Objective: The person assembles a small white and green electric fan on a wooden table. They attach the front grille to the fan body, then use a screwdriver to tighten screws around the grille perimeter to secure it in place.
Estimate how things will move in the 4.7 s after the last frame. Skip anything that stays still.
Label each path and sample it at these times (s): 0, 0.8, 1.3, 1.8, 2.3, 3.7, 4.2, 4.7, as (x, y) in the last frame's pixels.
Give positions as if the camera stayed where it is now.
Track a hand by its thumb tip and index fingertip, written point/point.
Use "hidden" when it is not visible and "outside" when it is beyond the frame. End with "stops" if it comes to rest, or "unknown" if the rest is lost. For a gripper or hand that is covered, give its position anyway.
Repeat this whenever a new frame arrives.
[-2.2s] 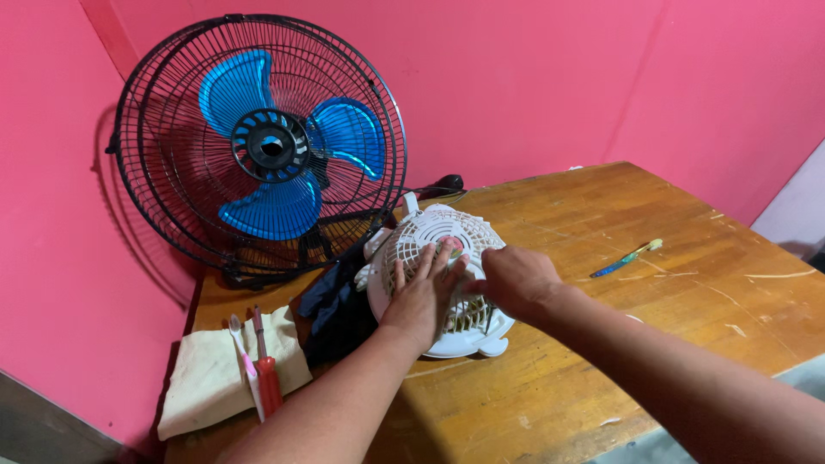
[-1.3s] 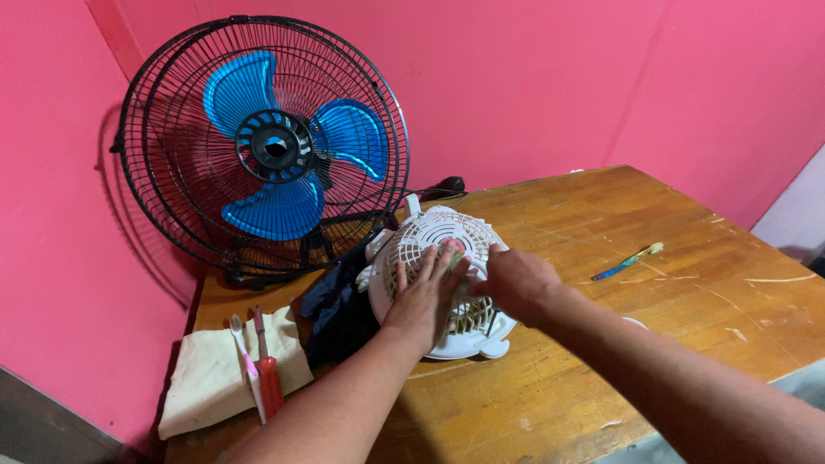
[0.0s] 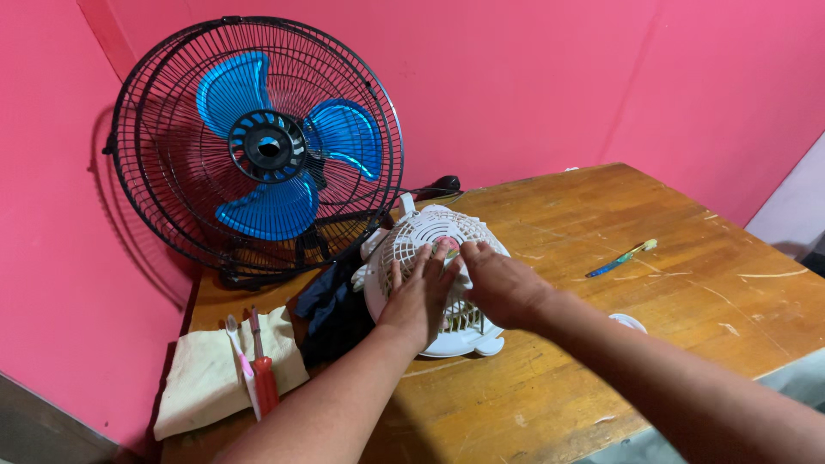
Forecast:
black-handled screwdriver: (483, 313) (492, 293) (489, 298) (493, 306) (490, 308) (494, 299) (499, 303) (502, 318)
left hand: (438, 315)/(460, 256) (431, 298)/(461, 252) (442, 306)/(462, 255) (434, 298)/(463, 256) (440, 301)/(464, 252) (442, 313)/(465, 256) (444, 351)/(473, 255) (447, 354)/(470, 260)
right hand: (458, 292)/(466, 256) (476, 285)/(470, 258) (476, 292)/(472, 259) (492, 304)/(476, 266) (470, 293)/(488, 272) (484, 288)/(511, 269) (503, 300)/(495, 281) (504, 313)/(515, 297)

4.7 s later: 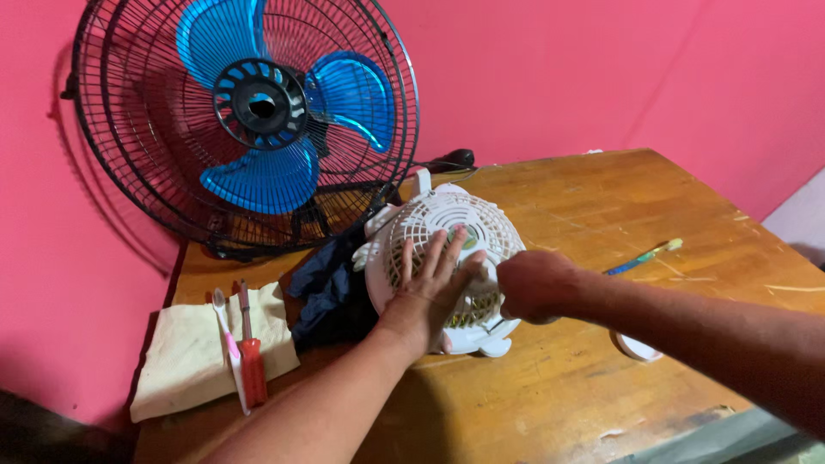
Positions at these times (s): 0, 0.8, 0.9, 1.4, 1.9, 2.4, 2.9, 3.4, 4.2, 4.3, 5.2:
black-handled screwdriver: (507, 316) (513, 305) (508, 301) (518, 308) (504, 296) (516, 312) (529, 315) (521, 309) (530, 312) (518, 305) (505, 310)
left hand: (445, 351)/(480, 254) (450, 340)/(479, 249) (449, 338)/(481, 247) (443, 317)/(479, 248) (445, 346)/(479, 248) (446, 347)/(481, 252) (440, 289)/(480, 241) (445, 316)/(481, 241) (445, 303)/(486, 241) (444, 342)/(477, 252) (443, 346)/(477, 248)
right hand: (510, 311)/(523, 295) (518, 313)/(515, 303) (508, 309)/(507, 302) (530, 308)/(528, 294) (495, 293)/(515, 281) (530, 327)/(525, 301) (525, 304)/(551, 316) (530, 329)/(521, 303) (537, 326)/(533, 306) (533, 319)/(523, 305) (488, 279)/(516, 281)

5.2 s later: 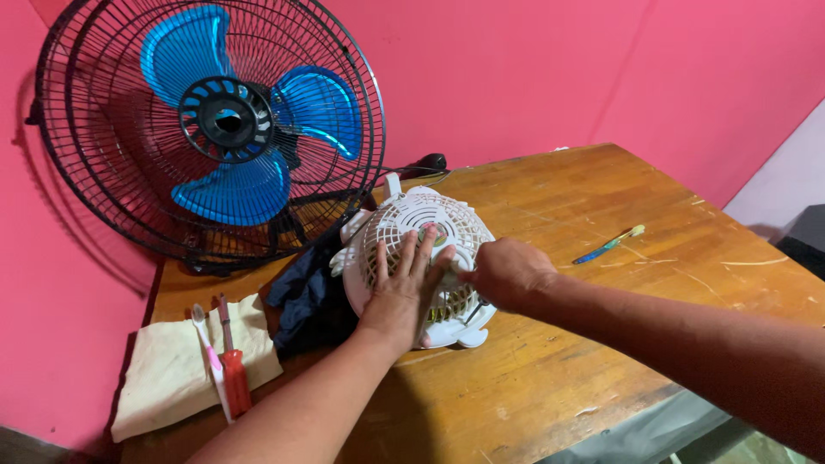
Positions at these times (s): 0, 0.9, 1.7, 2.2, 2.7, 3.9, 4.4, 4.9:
black-handled screwdriver: (482, 303) (476, 295) (487, 283) (486, 282) (487, 281) (476, 279) (479, 281) (485, 280)
left hand: (425, 343)/(450, 245) (441, 304)/(454, 241) (501, 295)/(496, 267) (497, 297)/(495, 272) (483, 240)/(496, 243) (472, 244)/(494, 247) (486, 298)/(483, 259) (493, 296)/(493, 265)
right hand: (463, 275)/(491, 275) (476, 296)/(482, 265) (484, 260)/(507, 253) (490, 265)/(506, 250) (501, 261)/(483, 236) (475, 270)/(493, 237) (483, 261)/(477, 251) (495, 271)/(492, 256)

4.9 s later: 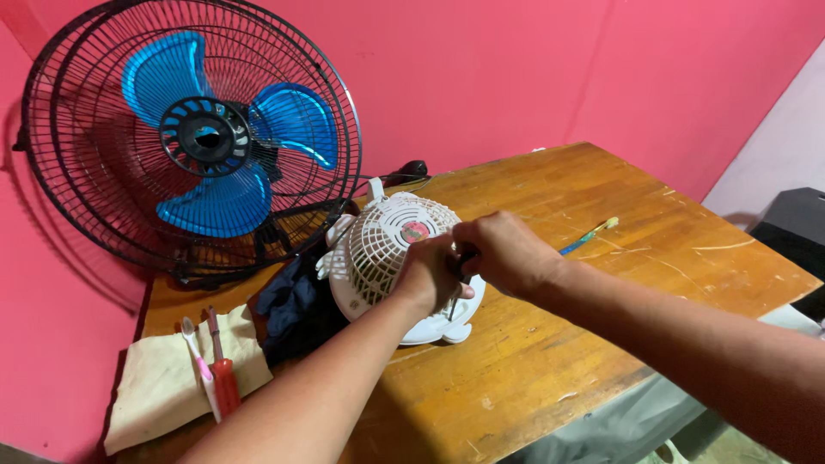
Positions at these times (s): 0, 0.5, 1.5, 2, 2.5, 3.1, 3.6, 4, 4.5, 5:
left hand: (469, 290)/(466, 260) (473, 288)/(475, 263) (465, 289)/(465, 260) (472, 290)/(465, 265) (470, 283)/(471, 256) (466, 290)/(457, 270) (466, 285)/(462, 267) (464, 277)/(471, 243) (471, 265)/(476, 257) (462, 283)/(467, 268)
right hand: (467, 265)/(463, 251) (471, 271)/(456, 250) (452, 258)/(471, 249) (455, 261)/(476, 245) (456, 260)/(480, 252) (457, 259)/(482, 251) (456, 262)/(476, 250) (465, 259)/(471, 245) (464, 260)/(466, 244) (461, 269)/(460, 243)

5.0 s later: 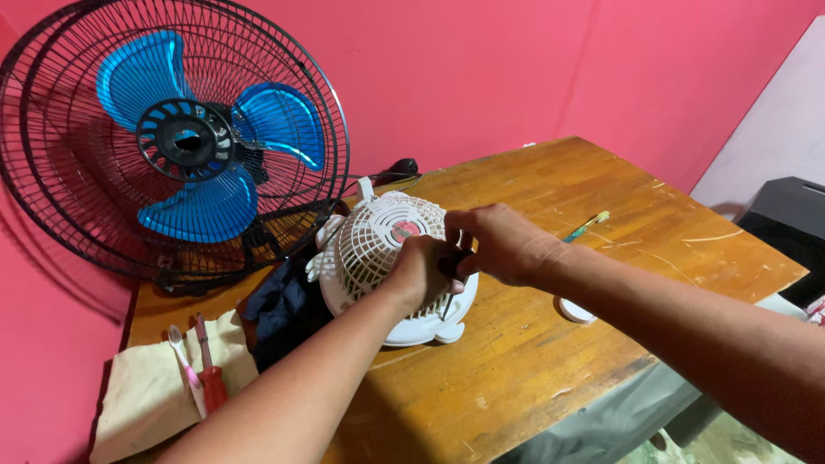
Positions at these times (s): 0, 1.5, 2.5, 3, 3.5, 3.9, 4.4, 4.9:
black-handled screwdriver: (454, 276) (448, 282) (455, 292) (452, 296) (457, 294) (453, 299) (452, 295) (464, 299)
left hand: (459, 284)/(464, 269) (459, 284)/(463, 268) (410, 345)/(414, 326) (404, 339)/(408, 321) (400, 339)/(410, 325) (392, 320)/(361, 311) (384, 314)/(375, 320) (384, 312)/(378, 318)
right hand: (457, 271)/(456, 244) (439, 269)/(455, 258) (462, 300)/(456, 273) (459, 301)/(461, 282) (467, 307)/(456, 295) (465, 306)/(449, 298) (461, 307)/(445, 294) (473, 316)/(476, 297)

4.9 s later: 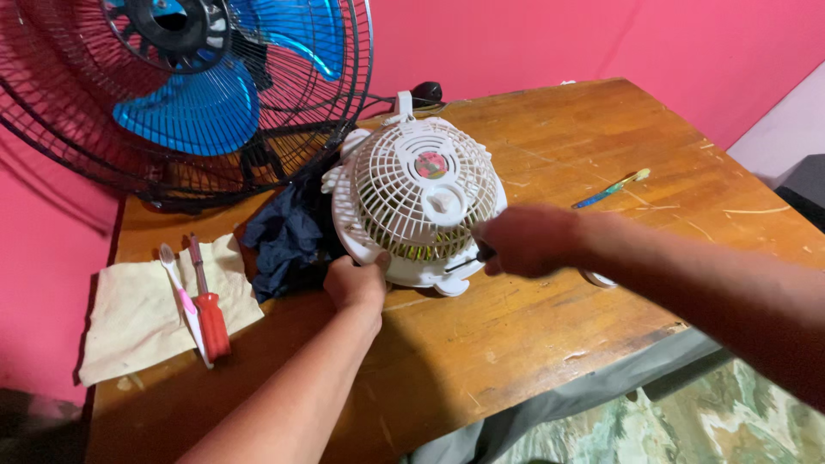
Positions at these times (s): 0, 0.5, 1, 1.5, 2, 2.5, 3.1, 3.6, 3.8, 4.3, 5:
small white and green fan: (418, 202) (425, 200) (431, 199) (432, 202) (439, 198) (435, 201) (429, 201) stops
black-handled screwdriver: (481, 255) (484, 281) (478, 282) (475, 274) (485, 269) (522, 274) (507, 269) (538, 260) (532, 241) (504, 236) (500, 231)
left hand: (386, 256)/(378, 262) (405, 261)/(395, 262) (388, 259)/(373, 261) (385, 248)/(386, 248) (387, 245)/(385, 248) (391, 249)/(387, 251) stops
right hand: (488, 276)/(494, 254) (481, 299)/(491, 268) (480, 290)/(483, 277) (471, 294)/(489, 274) (476, 288)/(493, 278) (487, 277)/(497, 285) (475, 276)/(486, 284) (550, 276)/(551, 257) (544, 255)/(534, 236) (508, 247)/(507, 233) (505, 243)/(496, 226)

